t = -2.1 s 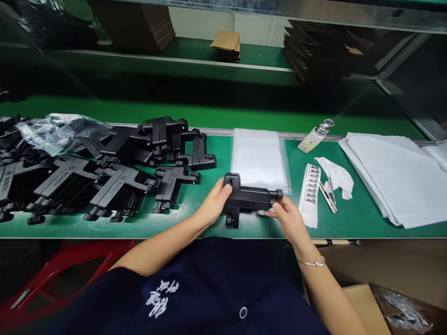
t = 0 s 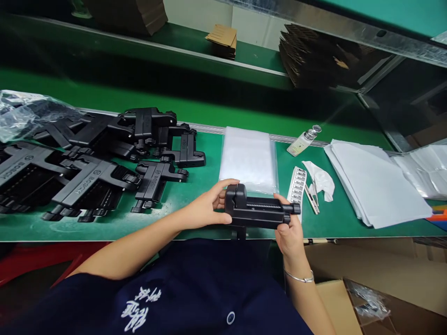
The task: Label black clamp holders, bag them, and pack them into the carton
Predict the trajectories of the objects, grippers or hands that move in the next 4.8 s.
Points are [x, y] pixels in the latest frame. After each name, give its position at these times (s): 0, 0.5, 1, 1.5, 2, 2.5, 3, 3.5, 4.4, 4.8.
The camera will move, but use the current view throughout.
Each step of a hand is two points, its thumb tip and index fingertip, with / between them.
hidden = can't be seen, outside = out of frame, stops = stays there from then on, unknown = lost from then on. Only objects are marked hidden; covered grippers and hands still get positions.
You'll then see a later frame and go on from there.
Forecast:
black clamp holder: [256, 210] [244, 210] [235, 203] [236, 194] [230, 194] [230, 194] [230, 194] [236, 204] stops
strip of barcode labels: [297, 191] [297, 191] [297, 191] [299, 198] [303, 201] [290, 210] [287, 202] stops
small barcode label: hidden hidden hidden [304, 204] [304, 204] [295, 209] [269, 207] [240, 204] stops
left hand: [233, 219]/[239, 184] [232, 192]/[237, 202] [232, 186]/[235, 186] [236, 195]/[237, 181] [290, 214]/[294, 199] [293, 209]/[294, 207] [258, 209]/[265, 201] [229, 198]/[237, 187] stops
right hand: [282, 226]/[274, 199] [258, 220]/[264, 208] [272, 215]/[275, 197] [298, 206]/[301, 208] [304, 204]/[302, 210] [304, 214]/[301, 212] [291, 219]/[292, 206] [247, 199]/[248, 205] stops

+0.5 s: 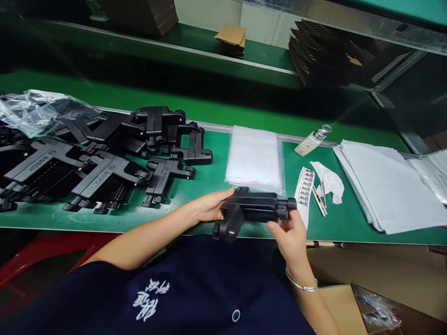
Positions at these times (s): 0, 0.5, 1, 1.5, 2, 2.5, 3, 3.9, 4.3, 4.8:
black clamp holder: [250, 208] [241, 202] [243, 193] [237, 193] [237, 193] [237, 193] [242, 202] stops
strip of barcode labels: [304, 194] [304, 194] [305, 199] [309, 202] [295, 210] [293, 203] stops
small barcode label: hidden hidden [311, 205] [311, 205] [302, 210] [275, 207] [246, 203] stops
left hand: [239, 190]/[243, 200] [238, 184]/[241, 185] [242, 194]/[244, 180] [297, 215]/[301, 200] [300, 210]/[301, 208] [265, 209]/[272, 201] [236, 197]/[243, 186] [235, 196]/[242, 186] [235, 196]/[242, 186] [233, 211]/[241, 206]
right hand: [264, 219]/[271, 207] [278, 215]/[282, 197] [305, 207]/[308, 210] [311, 206]/[309, 212] [311, 216]/[308, 214] [298, 220]/[299, 207] [254, 198]/[254, 204] stops

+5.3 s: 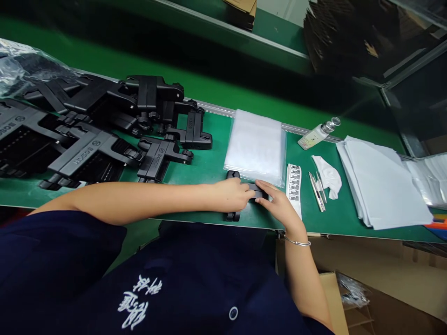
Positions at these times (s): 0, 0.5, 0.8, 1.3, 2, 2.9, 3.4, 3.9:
black clamp holder: [253, 192] [272, 198] [296, 197] [318, 202] [305, 233] [255, 212] [252, 181] [269, 180]
small barcode label: [259, 196] [273, 201] [304, 203] hidden hidden [259, 211] hidden hidden
clear plastic bag: [256, 147] [258, 148] [263, 152] [252, 188] [254, 198] [249, 180] [236, 173] [269, 182]
left hand: [244, 206]/[243, 203] [248, 164]/[247, 164] [250, 152]/[246, 157] [256, 218]/[268, 206] [249, 198]/[246, 200] [249, 197]/[245, 201] [280, 201]/[274, 207] [290, 238]/[282, 239]
right hand: [255, 197]/[253, 181] [285, 213]/[290, 195] [306, 216]/[308, 203] [328, 222]/[326, 208] [319, 243]/[311, 223] [272, 222]/[273, 208] [269, 206]/[275, 192] [271, 197]/[280, 183]

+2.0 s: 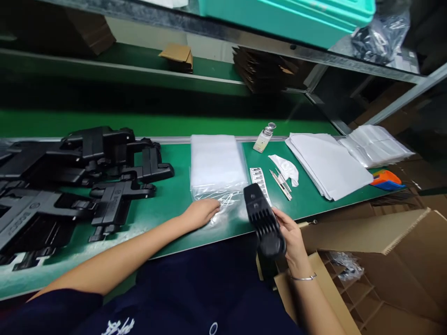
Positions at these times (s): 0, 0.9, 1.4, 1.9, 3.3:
black clamp holder: [264, 221] [224, 219] [208, 191] [220, 185] [269, 249]
clear plastic bag: [222, 207] [209, 192] [192, 188] [222, 187] [285, 243]
left hand: [219, 209]/[218, 212] [214, 207]/[213, 212] [237, 201]/[235, 207] [254, 230]/[250, 234] unknown
right hand: [278, 225]/[273, 210] [243, 223]/[241, 209] [234, 209]/[235, 195] [234, 200]/[236, 185] [280, 249]/[278, 240]

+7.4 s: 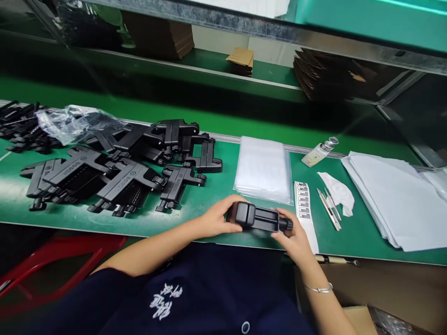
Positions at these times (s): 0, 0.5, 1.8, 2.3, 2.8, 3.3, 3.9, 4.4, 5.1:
black clamp holder: [257, 218] [249, 218] [247, 205] [254, 202] [249, 202] [235, 184] [271, 216] [267, 210] [258, 211]
left hand: [243, 228]/[248, 203] [236, 213]/[239, 198] [231, 198]/[234, 187] [237, 208]/[236, 186] [228, 197]/[231, 184] [213, 169]/[223, 176] [263, 224]/[267, 185] [259, 217]/[262, 184] [238, 197]/[247, 207]
right hand: [272, 230]/[277, 209] [275, 231]/[276, 213] [276, 214]/[273, 209] [278, 205]/[274, 203] [271, 208]/[270, 204] [241, 235]/[234, 221] [284, 205]/[267, 200] [286, 215]/[274, 206] [280, 214]/[280, 209]

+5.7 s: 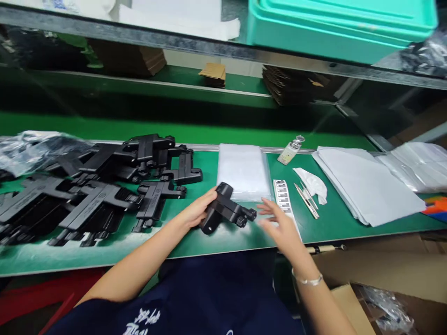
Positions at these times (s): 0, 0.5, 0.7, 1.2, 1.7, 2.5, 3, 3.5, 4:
black clamp holder: [225, 208] [216, 198] [216, 201] [216, 201] [216, 201] [216, 201] [223, 206] [225, 214] [225, 214]
strip of barcode labels: [285, 206] [287, 212] [286, 212] [283, 216] [285, 219] [282, 220] [275, 214] stops
small barcode label: hidden [284, 211] [284, 211] [283, 211] [288, 212] [302, 212] [268, 205] [228, 212] [228, 212]
left hand: [219, 192]/[224, 191] [244, 201]/[245, 194] [275, 215]/[279, 215] [278, 215]/[282, 207] [288, 214]/[288, 211] [284, 230]/[286, 209] [213, 195]/[220, 189] [220, 204]/[226, 197] [219, 204]/[226, 196]
right hand: [261, 217]/[263, 203] [288, 210]/[292, 212] [288, 207]/[291, 209] [287, 203]/[290, 209] [301, 211]/[297, 208] [303, 219]/[301, 215] [273, 206]/[272, 208] [234, 206]/[234, 212] [233, 206]/[233, 212]

